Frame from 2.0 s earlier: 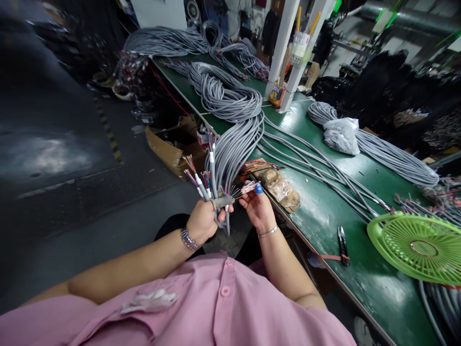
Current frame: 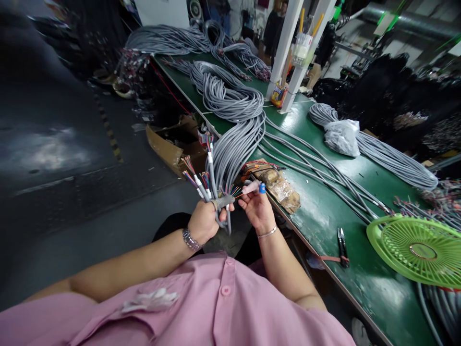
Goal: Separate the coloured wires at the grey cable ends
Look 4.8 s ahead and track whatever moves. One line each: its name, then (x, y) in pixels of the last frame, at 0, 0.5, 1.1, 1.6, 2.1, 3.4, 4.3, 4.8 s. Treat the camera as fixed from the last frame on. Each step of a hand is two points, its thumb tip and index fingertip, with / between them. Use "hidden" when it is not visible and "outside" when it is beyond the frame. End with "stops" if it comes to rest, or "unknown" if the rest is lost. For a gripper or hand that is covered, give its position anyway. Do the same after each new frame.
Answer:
bunch of grey cables with coloured wire ends: (215, 187) (216, 186) (216, 188) (215, 195) (198, 204) (204, 198) (187, 206) (147, 199)
left hand: (231, 200)/(230, 206) (232, 197)/(231, 202) (231, 200)/(231, 202) (230, 209)/(232, 208) (217, 218)/(223, 207) (208, 208)/(217, 209) (196, 223)/(201, 211) (171, 200)/(169, 207)
right hand: (261, 185)/(251, 187) (259, 187)/(250, 190) (261, 185)/(252, 188) (263, 199)/(254, 200) (251, 219)/(247, 216) (227, 238)/(220, 229) (241, 232)/(235, 225) (245, 227)/(244, 217)

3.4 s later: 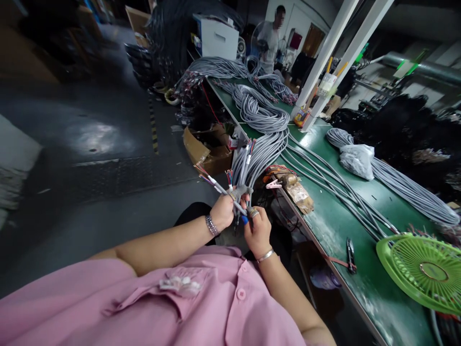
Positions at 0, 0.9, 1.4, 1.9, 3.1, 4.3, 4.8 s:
bunch of grey cables with coloured wire ends: (240, 183) (228, 185) (208, 172) (245, 179) (256, 190) (247, 179) (247, 179)
left hand: (246, 188)/(249, 192) (236, 197)/(238, 191) (222, 176)/(219, 181) (258, 191)/(264, 188) (261, 208)/(254, 216) (257, 193)/(253, 199) (257, 192)/(253, 200)
right hand: (249, 222)/(245, 213) (261, 219)/(257, 212) (263, 217)/(264, 209) (248, 219)/(244, 215) (265, 193)/(264, 199) (262, 192)/(261, 196) (262, 192)/(261, 195)

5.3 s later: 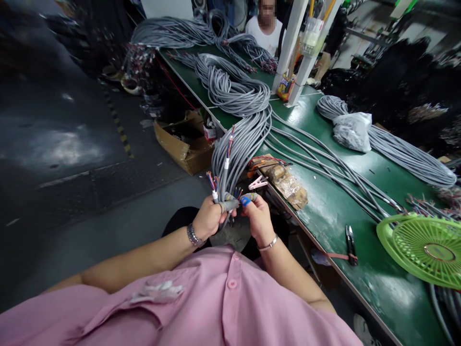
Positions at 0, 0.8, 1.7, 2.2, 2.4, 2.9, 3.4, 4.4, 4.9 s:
bunch of grey cables with coloured wire ends: (222, 186) (222, 184) (236, 182) (233, 185) (231, 184) (234, 181) (228, 183) (231, 182) (226, 182)
left hand: (237, 202)/(234, 211) (235, 202)/(232, 208) (247, 201)/(242, 205) (244, 202)/(239, 207) (244, 200)/(239, 207) (246, 198)/(243, 204) (242, 200)/(238, 206) stops
right hand: (243, 199)/(243, 200) (261, 193)/(251, 198) (266, 178)/(258, 182) stops

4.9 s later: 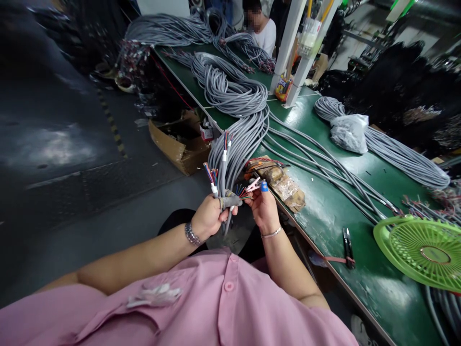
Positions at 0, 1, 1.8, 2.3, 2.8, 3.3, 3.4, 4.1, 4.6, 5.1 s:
bunch of grey cables with coloured wire ends: (222, 185) (225, 184) (220, 187) (224, 185) (224, 186) (224, 193) (226, 195) (220, 189) (226, 185) (228, 186)
left hand: (239, 201)/(236, 207) (241, 200)/(236, 208) (236, 201)/(234, 208) (240, 199)/(236, 206) (240, 200)/(236, 207) (237, 210)/(235, 217) (238, 213)/(236, 221) (235, 206)/(234, 211) (242, 199)/(242, 202) (243, 201)/(242, 207)
right hand: (264, 183)/(253, 185) (266, 178)/(253, 182) (263, 185)/(254, 187) (264, 181)/(255, 186) (266, 181)/(254, 185) (245, 202)/(243, 204) (242, 203)/(243, 206) (250, 206)/(247, 204) (266, 185)/(251, 188) (268, 182)/(254, 183)

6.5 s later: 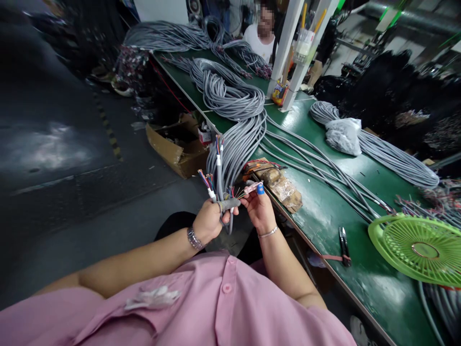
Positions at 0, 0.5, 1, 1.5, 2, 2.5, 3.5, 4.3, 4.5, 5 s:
bunch of grey cables with coloured wire ends: (220, 188) (222, 186) (223, 187) (220, 190) (227, 196) (220, 191) (227, 188) (225, 190) (225, 192) (218, 189)
left hand: (235, 202)/(235, 208) (239, 199)/(239, 204) (239, 202)/(238, 207) (236, 205)/(236, 211) (239, 214)/(237, 219) (235, 207)/(236, 211) (244, 203)/(244, 207) (240, 204)/(240, 210) (239, 207)/(239, 211) (233, 203)/(234, 208)
right hand: (260, 186)/(251, 187) (259, 186)/(252, 187) (260, 186)/(253, 187) (263, 187)/(250, 189) (239, 204)/(240, 206) (248, 202)/(244, 201) (262, 183)/(253, 187) (259, 194)/(248, 197) (246, 205)/(245, 203) (241, 205)/(244, 206)

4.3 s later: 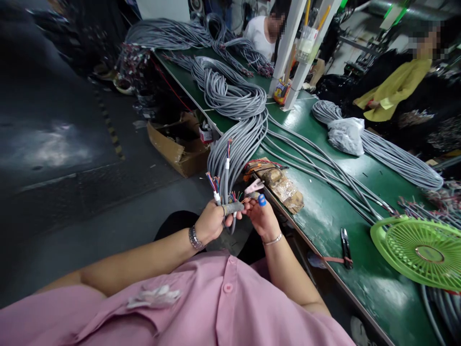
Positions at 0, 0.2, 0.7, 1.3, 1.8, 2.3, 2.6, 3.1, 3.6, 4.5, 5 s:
left hand: (241, 205)/(240, 211) (240, 207)/(240, 211) (234, 204)/(235, 208) (238, 211)/(237, 216) (235, 206)/(235, 213) (244, 201)/(243, 207) (242, 201)/(243, 205) (243, 201)/(244, 206) (238, 203)/(237, 208) (236, 203)/(237, 207) (240, 199)/(240, 201)
right hand: (260, 195)/(249, 198) (247, 205)/(246, 204) (242, 206)/(244, 207) (241, 202)/(244, 204) (249, 199)/(248, 203) (264, 184)/(252, 189) (267, 186)/(251, 189) (265, 182)/(252, 185) (261, 187)/(254, 189) (267, 185)/(253, 188) (261, 183)/(254, 185)

